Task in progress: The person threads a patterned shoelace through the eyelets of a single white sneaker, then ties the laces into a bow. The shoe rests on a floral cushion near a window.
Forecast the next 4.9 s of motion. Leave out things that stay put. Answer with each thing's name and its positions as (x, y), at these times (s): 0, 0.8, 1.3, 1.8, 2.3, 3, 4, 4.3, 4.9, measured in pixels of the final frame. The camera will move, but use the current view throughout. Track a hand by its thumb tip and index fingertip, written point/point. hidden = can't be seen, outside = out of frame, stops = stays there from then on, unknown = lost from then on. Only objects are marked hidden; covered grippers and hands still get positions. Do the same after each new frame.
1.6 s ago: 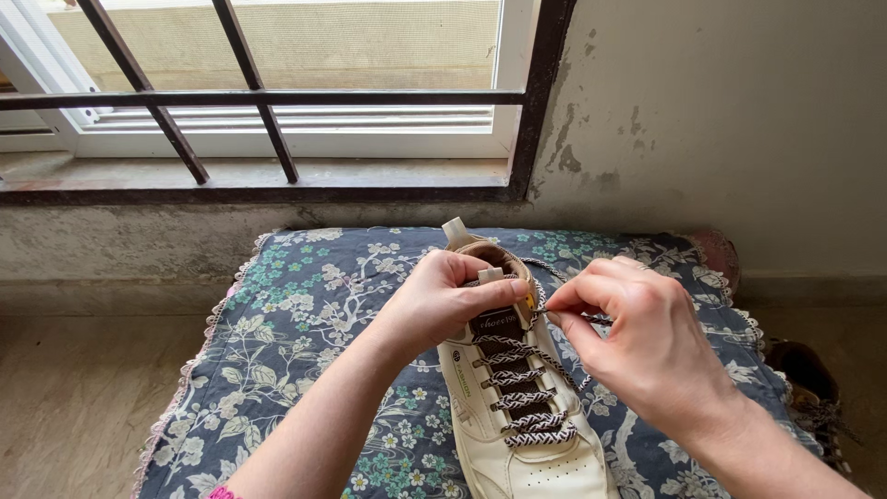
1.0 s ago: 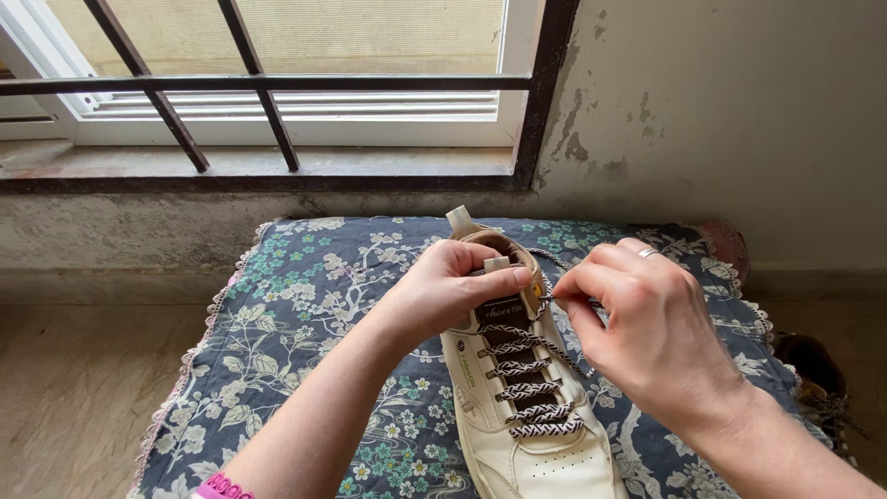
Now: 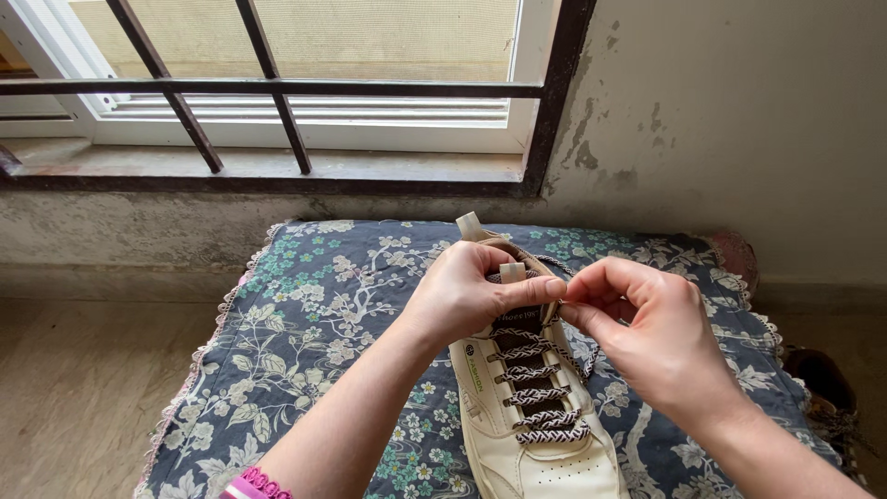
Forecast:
black-and-white patterned shoelace: (534, 371) (532, 372) (536, 371) (539, 370) (534, 350) (532, 356) (526, 351) (529, 344) (521, 362)
left hand: (560, 293)/(534, 296) (533, 300)/(525, 302) (536, 304)/(531, 287) (543, 299)/(542, 287) (443, 246)/(438, 255) (480, 273)/(483, 271) (430, 229)/(426, 233) (416, 229)/(409, 228) (511, 311)/(525, 296)
right hand: (563, 303)/(565, 299) (555, 310)/(590, 287) (573, 314)/(599, 287) (573, 269)/(544, 266) (573, 269)/(540, 275) (569, 297)/(537, 280) (588, 303)/(539, 277) (575, 315)/(541, 283) (563, 315)/(535, 278)

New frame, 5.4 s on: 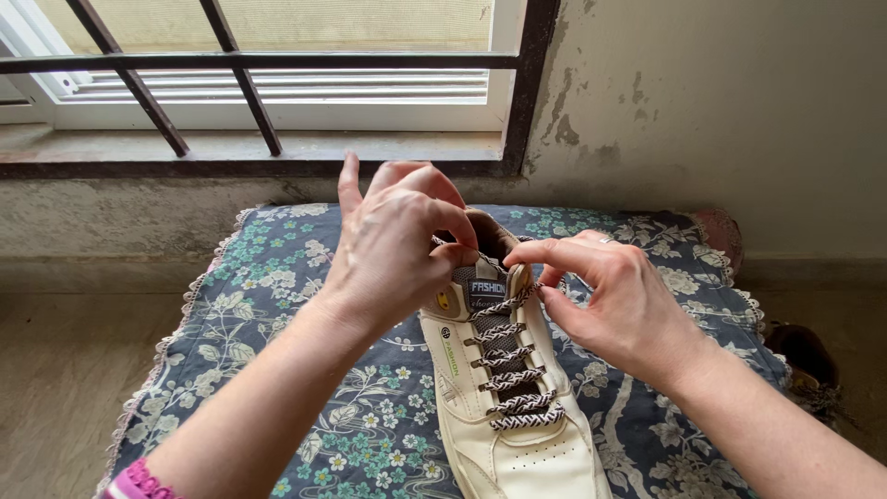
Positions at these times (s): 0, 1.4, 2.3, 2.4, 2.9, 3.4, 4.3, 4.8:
black-and-white patterned shoelace: (502, 337) (500, 316) (499, 318) (498, 319) (484, 342) (490, 340) (493, 343) (495, 349)
left hand: (468, 250)/(470, 252) (465, 266)/(486, 290) (391, 274)/(403, 289) (379, 270)/(384, 243) (435, 294)/(438, 272) (439, 313)/(427, 306) (452, 302)/(433, 311) (457, 298)/(442, 297)
right hand: (544, 289)/(512, 258) (601, 191)/(593, 112) (588, 191)/(592, 173) (553, 208)/(554, 186) (458, 280)/(460, 252) (495, 283)/(486, 257) (492, 286)/(478, 259) (495, 296)/(485, 283)

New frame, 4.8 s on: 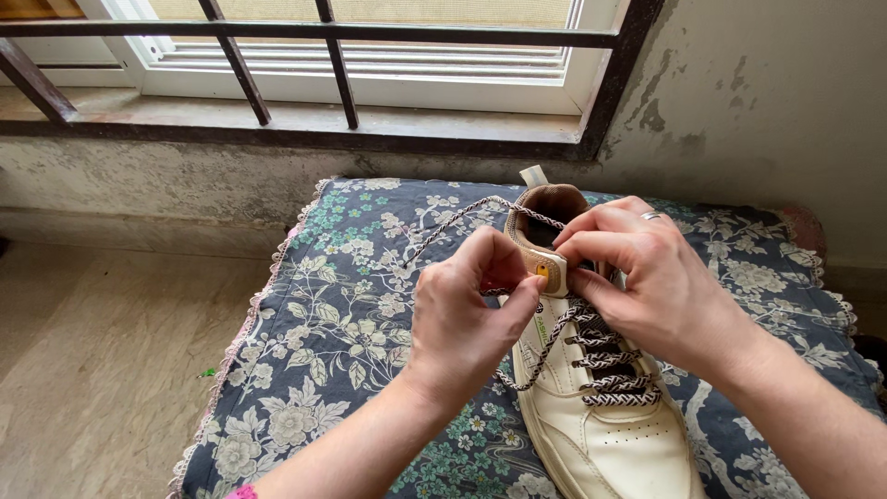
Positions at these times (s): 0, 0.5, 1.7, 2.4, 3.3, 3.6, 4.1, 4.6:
left hand: (541, 274)/(525, 272) (534, 263)/(534, 248) (527, 270)/(524, 265) (519, 267)/(522, 253) stops
right hand: (574, 276)/(563, 262) (561, 265)/(563, 259) (701, 185)/(687, 189) (560, 275)/(557, 264) (691, 188)/(680, 187) (625, 237)/(624, 215) (563, 266)/(560, 258) (603, 221)/(608, 220)

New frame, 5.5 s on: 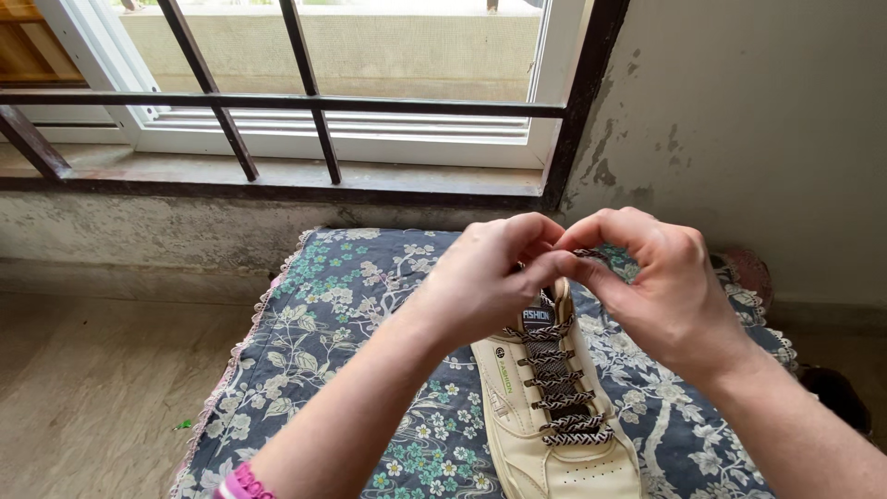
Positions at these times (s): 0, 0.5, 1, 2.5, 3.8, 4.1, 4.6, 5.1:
black-and-white patterned shoelace: (550, 353) (543, 330) (547, 336) (546, 354) (550, 355) (553, 355) (557, 353) (559, 350)
left hand: (562, 258)/(561, 252) (480, 253)/(480, 253) (520, 238)/(526, 221) (525, 300)/(529, 298) (542, 306)/(549, 299) (548, 308)/(553, 306) (553, 305)/(555, 302) (528, 281)/(522, 257)
right hand: (562, 265)/(566, 254) (641, 240)/(636, 231) (589, 254)/(587, 245) (596, 300)/(561, 285) (583, 309)/(558, 292) (580, 307)/(552, 282) (581, 300)/(579, 299) (607, 292)/(606, 289)

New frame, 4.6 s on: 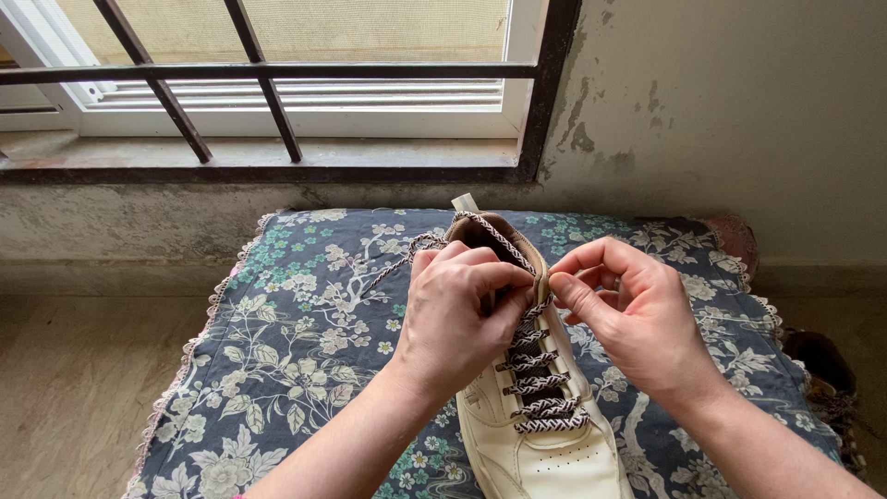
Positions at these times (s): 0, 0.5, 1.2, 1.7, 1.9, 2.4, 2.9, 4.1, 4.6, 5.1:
black-and-white patterned shoelace: (531, 341) (533, 338) (539, 335) (536, 339) (536, 338) (532, 335) (529, 336) (523, 337) (527, 322) (530, 319)
left hand: (525, 290)/(528, 286) (496, 265)/(490, 240) (476, 270)/(446, 220) (497, 297)/(482, 275) (493, 298)/(482, 275) (488, 295)/(475, 279) (482, 296)/(468, 284) (475, 297)/(463, 285) (429, 234)/(435, 192) (473, 244)/(463, 236)
right hand: (556, 283)/(555, 282) (583, 273)/(582, 271) (713, 240)/(698, 246) (595, 293)/(604, 267) (570, 288)/(580, 285) (641, 287)/(639, 295) (684, 274)/(682, 270) (635, 293)/(642, 299) (636, 272)/(635, 253) (628, 273)/(623, 257)

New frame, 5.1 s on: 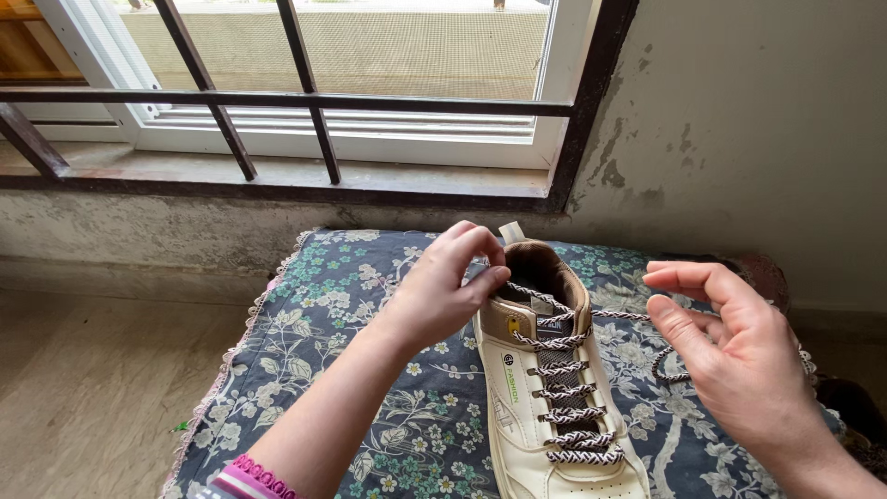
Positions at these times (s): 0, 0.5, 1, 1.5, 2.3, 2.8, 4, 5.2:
black-and-white patterned shoelace: (559, 344) (561, 344) (563, 345) (563, 347) (559, 344) (565, 347) (570, 372) (567, 370)
left hand: (504, 268)/(494, 259) (476, 270)/(471, 267) (489, 305)/(472, 350) (469, 309)/(468, 355) (469, 265)/(482, 211) (508, 303)/(525, 284) (509, 328)/(496, 303) (500, 325)/(492, 338)
right hand: (658, 303)/(653, 287) (663, 299)/(658, 277) (609, 309)/(622, 253) (582, 275)/(570, 255) (518, 293)/(516, 236) (588, 254)/(571, 244) (547, 320)/(544, 305) (594, 269)/(574, 291)

